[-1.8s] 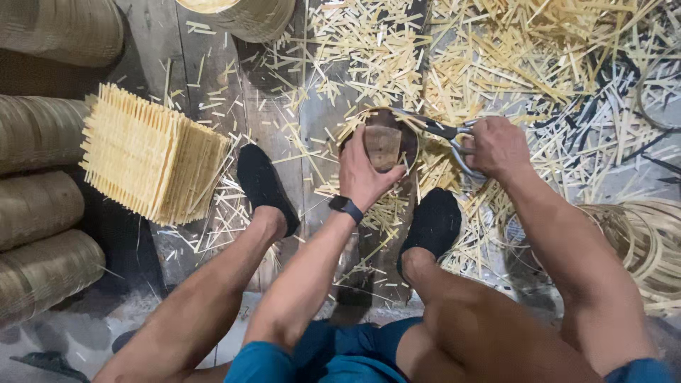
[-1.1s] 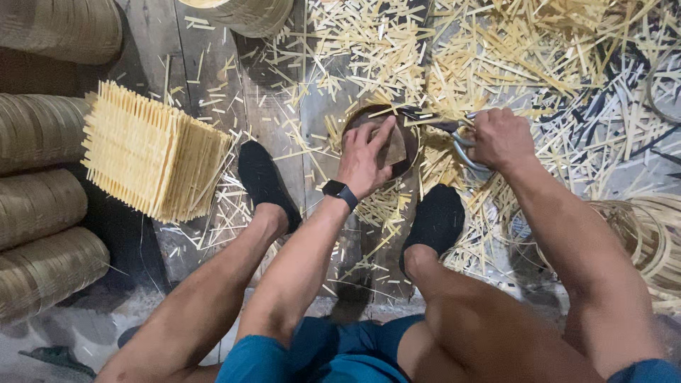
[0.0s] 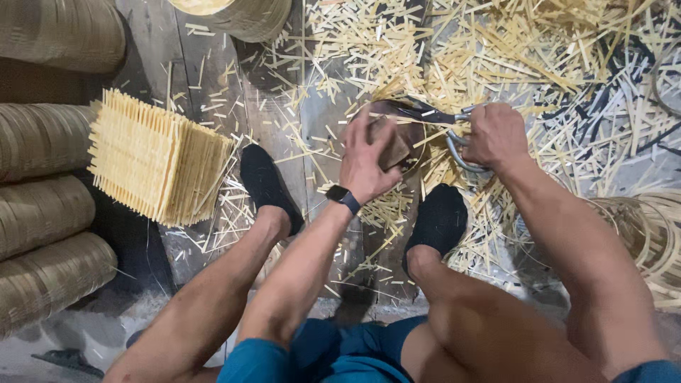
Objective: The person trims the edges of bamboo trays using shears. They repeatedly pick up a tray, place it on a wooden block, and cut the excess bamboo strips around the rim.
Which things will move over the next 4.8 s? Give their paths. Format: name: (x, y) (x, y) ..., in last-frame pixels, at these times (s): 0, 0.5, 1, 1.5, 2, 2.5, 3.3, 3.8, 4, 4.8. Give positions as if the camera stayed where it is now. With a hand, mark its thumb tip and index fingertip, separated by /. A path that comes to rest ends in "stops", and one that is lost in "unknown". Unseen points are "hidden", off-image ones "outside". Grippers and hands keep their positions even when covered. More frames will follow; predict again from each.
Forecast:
large metal shears: (445, 118) (453, 117) (442, 117) (444, 120) (503, 109) (510, 98) stops
round dark wooden disc with block handle: (387, 137) (388, 137) (389, 140) (392, 145) (393, 145) (393, 145) (393, 145) (393, 145) (393, 145) (458, 137)
round woven bamboo tray: (385, 138) (386, 138) (388, 141) (390, 147) (389, 147) (396, 149) (398, 146) (391, 142) (390, 142) (372, 144)
left hand: (394, 170)/(396, 116) (410, 157)/(382, 110) (399, 173)/(411, 125) (391, 169)/(398, 112) (377, 113)/(344, 90) (384, 117)/(379, 111) (365, 153)/(356, 152) (375, 165)/(379, 169) (373, 161)/(377, 168) (338, 116)/(339, 146)
right hand: (468, 141)/(484, 122) (462, 138)/(488, 121) (464, 142)/(491, 126) (466, 142)/(486, 125) (493, 132)/(523, 118) (427, 133)/(431, 132) (431, 152)/(434, 159) (424, 165)/(426, 168) (422, 165)/(422, 167) (471, 150)/(497, 116)

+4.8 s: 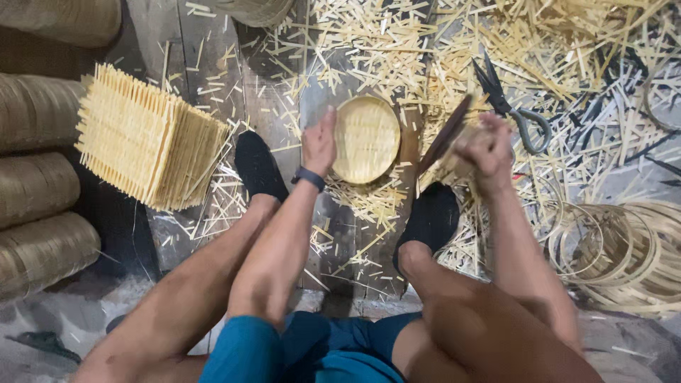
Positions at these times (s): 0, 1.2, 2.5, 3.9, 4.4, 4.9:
round dark wooden disc with block handle: (449, 136) (485, 125) (368, 131) (369, 124) stops
round woven bamboo tray: (364, 139) outside outside outside outside outside
left hand: (331, 108)/(330, 139) outside (340, 124)/(339, 115) outside outside outside
right hand: (462, 148)/(486, 118) (466, 132)/(509, 94) (392, 129)/(407, 120) outside outside unknown

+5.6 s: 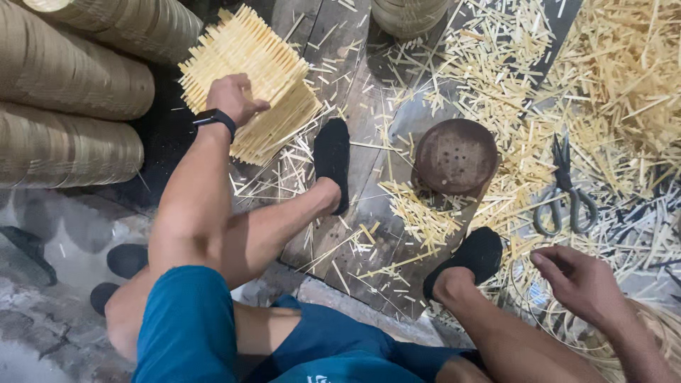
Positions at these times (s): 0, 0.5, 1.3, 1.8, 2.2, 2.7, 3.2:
square woven bamboo mat: (243, 64) (340, 35) (463, 165) (488, 159) stops
thin bamboo hoop: hidden hidden outside outside outside (611, 233) (507, 269)
left hand: (266, 106)/(245, 98) (309, 72)/(310, 75) (410, 161)/(407, 150) (356, 114)/(343, 103) (417, 99)/(415, 84) (568, 215)/(571, 213) (504, 157)/(487, 202)
right hand: (535, 260)/(540, 255) (506, 207)/(498, 212) (482, 185)/(492, 182) (650, 252)/(672, 247) (676, 251)/(678, 250) (645, 241)/(671, 234) (504, 217)/(516, 210)

